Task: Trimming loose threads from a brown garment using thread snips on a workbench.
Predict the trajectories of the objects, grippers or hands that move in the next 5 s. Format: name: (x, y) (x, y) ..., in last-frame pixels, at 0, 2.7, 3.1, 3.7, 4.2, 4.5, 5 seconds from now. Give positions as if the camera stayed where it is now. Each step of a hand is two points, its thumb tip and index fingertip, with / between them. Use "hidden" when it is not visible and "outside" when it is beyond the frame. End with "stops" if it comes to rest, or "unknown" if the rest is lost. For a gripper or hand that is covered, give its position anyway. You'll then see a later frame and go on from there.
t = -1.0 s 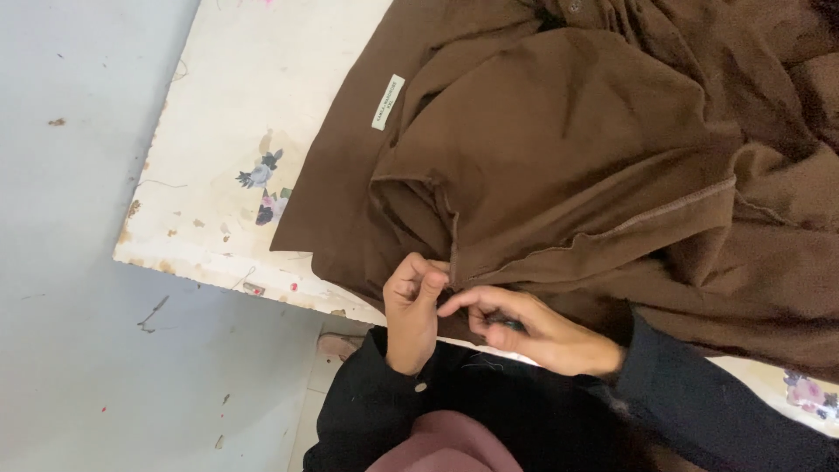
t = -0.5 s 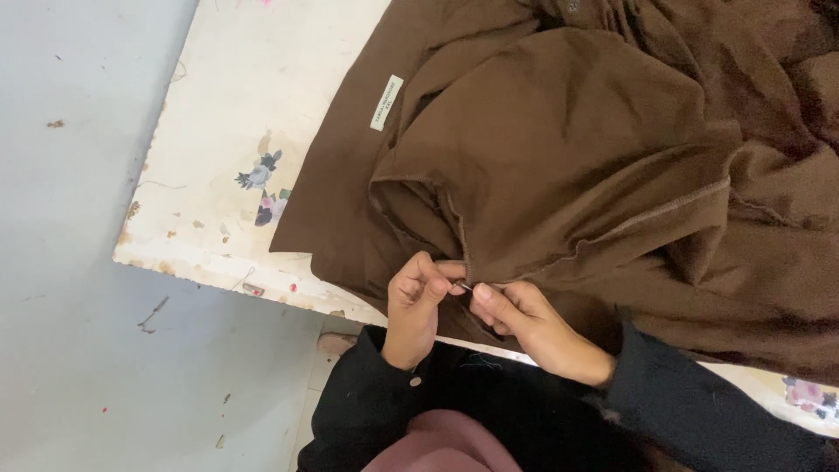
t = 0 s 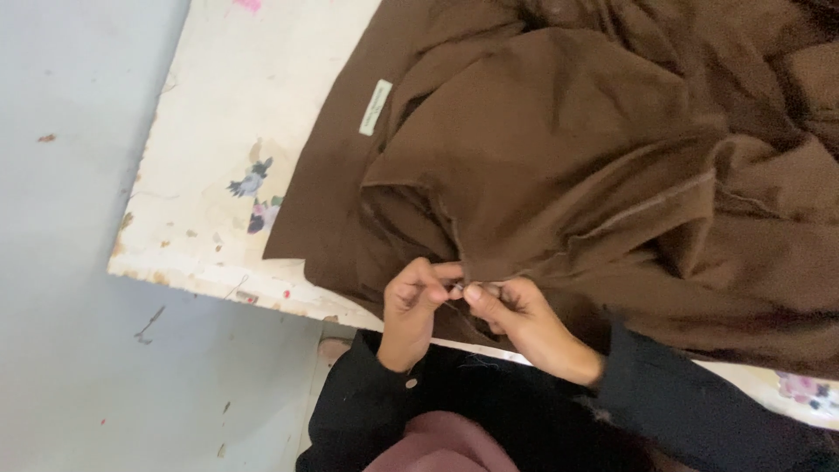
brown button-up shirt: (570, 177) (730, 151) (735, 147) (706, 165) (703, 157) (684, 163) (685, 174)
black and teal thread snips: hidden hidden hidden (664, 183) (530, 176) (502, 193) (572, 181)
left hand: (443, 281)/(439, 298) (305, 115)/(308, 104) (507, 114)/(489, 84) (428, 64)/(460, 62) (441, 68)/(469, 61) (372, 41)/(408, 45) (471, 108)/(466, 112)
right hand: (462, 289)/(466, 310) outside (587, 185)/(598, 140) (601, 166)/(600, 140) (483, 195)/(490, 152) (497, 206)/(483, 188) (540, 193)/(529, 190)

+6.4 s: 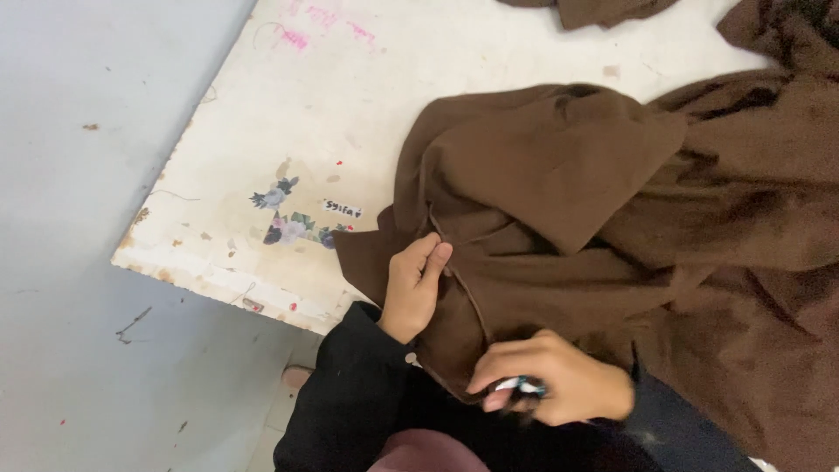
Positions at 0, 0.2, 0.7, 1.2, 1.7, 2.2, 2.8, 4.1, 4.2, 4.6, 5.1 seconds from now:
brown button-up shirt: (610, 249) (604, 237) (590, 223) (579, 219) (575, 214) (572, 235) (669, 274) (613, 269) (615, 269) (612, 267) (633, 317)
black and teal thread snips: (520, 389) (548, 304) (461, 244) (455, 245) (452, 255) (666, 174) (660, 211) (572, 250) (563, 244) (555, 216) (741, 304)
left hand: (444, 245)/(441, 276) (428, 244)/(438, 273) (418, 243)/(430, 269) (418, 246)/(427, 274) (417, 244)/(424, 275) (391, 255)/(342, 233) (426, 274)/(440, 271) (325, 285)/(322, 247) (324, 286)/(310, 233) (337, 291)/(317, 233) (258, 248)/(262, 247)
right hand: (487, 403)/(473, 394) (509, 308)/(500, 269) (452, 250)/(460, 243) (451, 246)/(466, 254) (450, 258)/(451, 260) (617, 166)/(662, 118) (645, 215)/(625, 201) (541, 249)/(545, 253) (532, 236)/(532, 239) (520, 207)/(526, 214) (738, 259)/(737, 272)

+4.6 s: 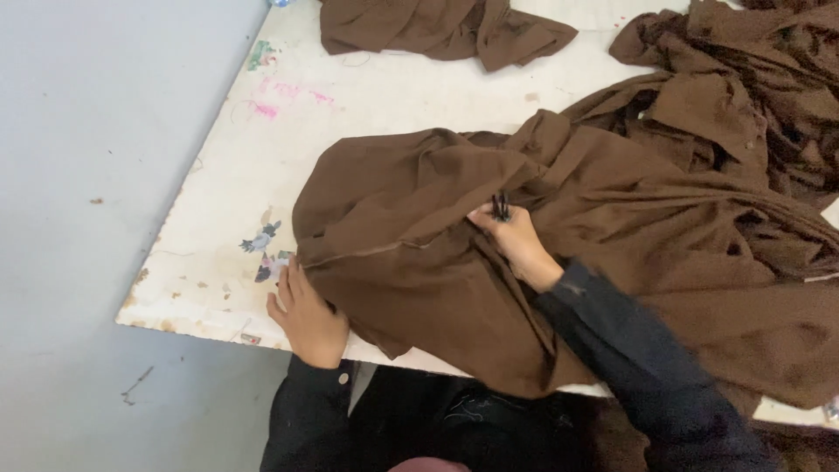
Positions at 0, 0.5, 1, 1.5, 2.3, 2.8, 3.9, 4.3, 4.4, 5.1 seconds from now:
brown button-up shirt: (551, 236) (555, 257) (564, 243) (583, 241) (564, 219) (545, 196) (589, 217) (599, 188) (599, 186) (593, 180)
black and teal thread snips: (501, 207) (639, 235) outside (745, 180) (596, 222) (641, 215) (695, 222) (670, 207) (626, 223) (629, 224)
left hand: (327, 308)/(302, 257) (252, 273)/(255, 273) (244, 135)/(238, 112) (408, 284)/(409, 262) (432, 265)/(444, 246) (439, 215)/(420, 233) (521, 200)/(517, 162) (532, 208)/(537, 209) (538, 211)/(543, 209) (535, 217)/(534, 216)
right hand: (470, 205)/(477, 211) (627, 201)/(631, 211) outside (763, 200)/(769, 173) (560, 235)/(568, 245) (605, 213)/(606, 231) (647, 229)/(647, 230) (625, 188)/(627, 182) (577, 219)/(583, 198) (591, 230)/(592, 223)

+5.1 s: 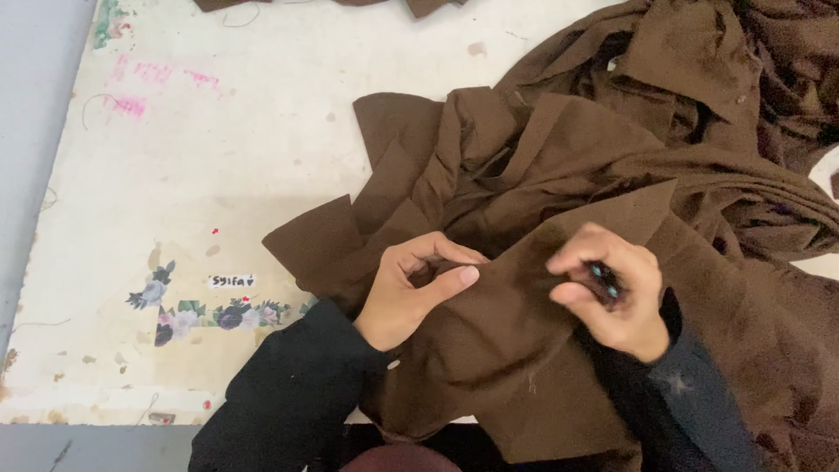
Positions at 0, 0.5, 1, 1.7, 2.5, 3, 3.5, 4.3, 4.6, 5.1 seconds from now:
brown button-up shirt: (551, 249) (553, 236) (551, 242) (556, 252) (526, 258) (539, 280) (549, 326) (543, 317) (562, 254) (556, 127)
black and teal thread snips: (603, 282) (524, 278) (574, 263) (550, 269) (700, 222) (813, 254) outside (597, 386) (522, 280) (520, 112)
left hand: (480, 274)/(479, 267) (489, 285)/(488, 277) (464, 264)/(489, 277) (446, 250)/(450, 237) (312, 226)/(331, 236) (204, 216)/(231, 244) (156, 207)/(188, 221) (220, 320)/(208, 282) (332, 310)/(314, 275) (319, 129)/(281, 100)
right hand: (553, 294)/(554, 273) (516, 281)/(513, 263) (530, 287)/(549, 211) (507, 271)/(511, 279) (665, 232)/(657, 203) (730, 274)/(755, 254) (784, 324)/(816, 293) (543, 396)/(540, 328) (529, 289)/(524, 264) (517, 117)/(517, 98)

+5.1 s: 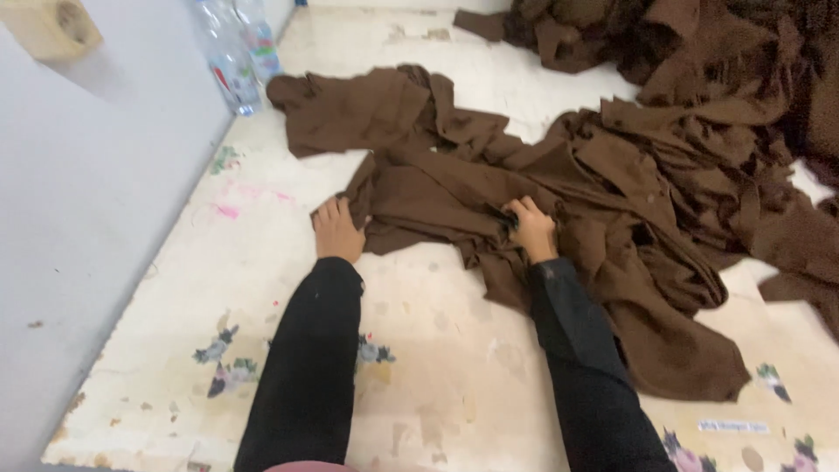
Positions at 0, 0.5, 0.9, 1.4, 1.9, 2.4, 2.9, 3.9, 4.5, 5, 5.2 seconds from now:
brown button-up shirt: (537, 229) (529, 222) (470, 242) (466, 294) (471, 309) (457, 315) (449, 313) (452, 315) (449, 313) stops
black and teal thread snips: (511, 220) (561, 195) (689, 365) (675, 427) (733, 471) (580, 457) (533, 453) outside (557, 439) (500, 439) (497, 439)
left hand: (368, 221)/(344, 201) (333, 200)/(315, 194) (197, 287)/(210, 278) (350, 402)/(361, 393) (514, 437)/(539, 448) (479, 461)/(477, 430) (486, 448)/(505, 424) (492, 451)/(493, 420) (434, 415)/(454, 403) (452, 415)/(468, 443) (457, 418)/(473, 439)
right hand: (509, 224)/(508, 210) (545, 186)/(543, 179) (666, 351)/(638, 341) (652, 403)/(645, 387) (692, 447)/(687, 453) (562, 463)/(581, 427) (518, 459)/(530, 442) outside (525, 436)/(531, 409) (481, 453)/(486, 427) (482, 453)/(482, 429)

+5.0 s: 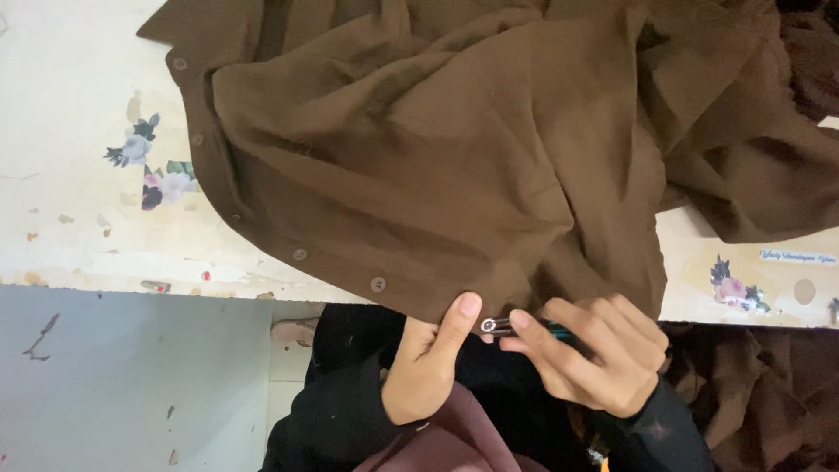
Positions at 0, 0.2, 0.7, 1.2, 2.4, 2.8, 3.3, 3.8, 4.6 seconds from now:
brown button-up shirt: (472, 144) (473, 143) (480, 133) (496, 135) (523, 117) (528, 122) (536, 112) (553, 124) (558, 122)
black and teal thread snips: (535, 329) (531, 329) (607, 320) (547, 311) (562, 312) (521, 339) (591, 272) (532, 332) (528, 349)
left hand: (471, 298)/(489, 327) (476, 300)/(495, 323) (397, 261)/(389, 225) (458, 292)/(452, 291) (434, 278)/(428, 284) (454, 280)/(449, 289) (416, 255)/(409, 290) (475, 277)/(469, 287) (469, 268)/(461, 253)
right hand: (504, 338)/(518, 315) (506, 341)/(512, 317) (579, 277)/(571, 282) (520, 323)/(539, 304) (532, 317)/(557, 294) (482, 361)/(504, 324) (553, 301)/(586, 243) (499, 334)/(505, 319) (506, 324)/(514, 299)

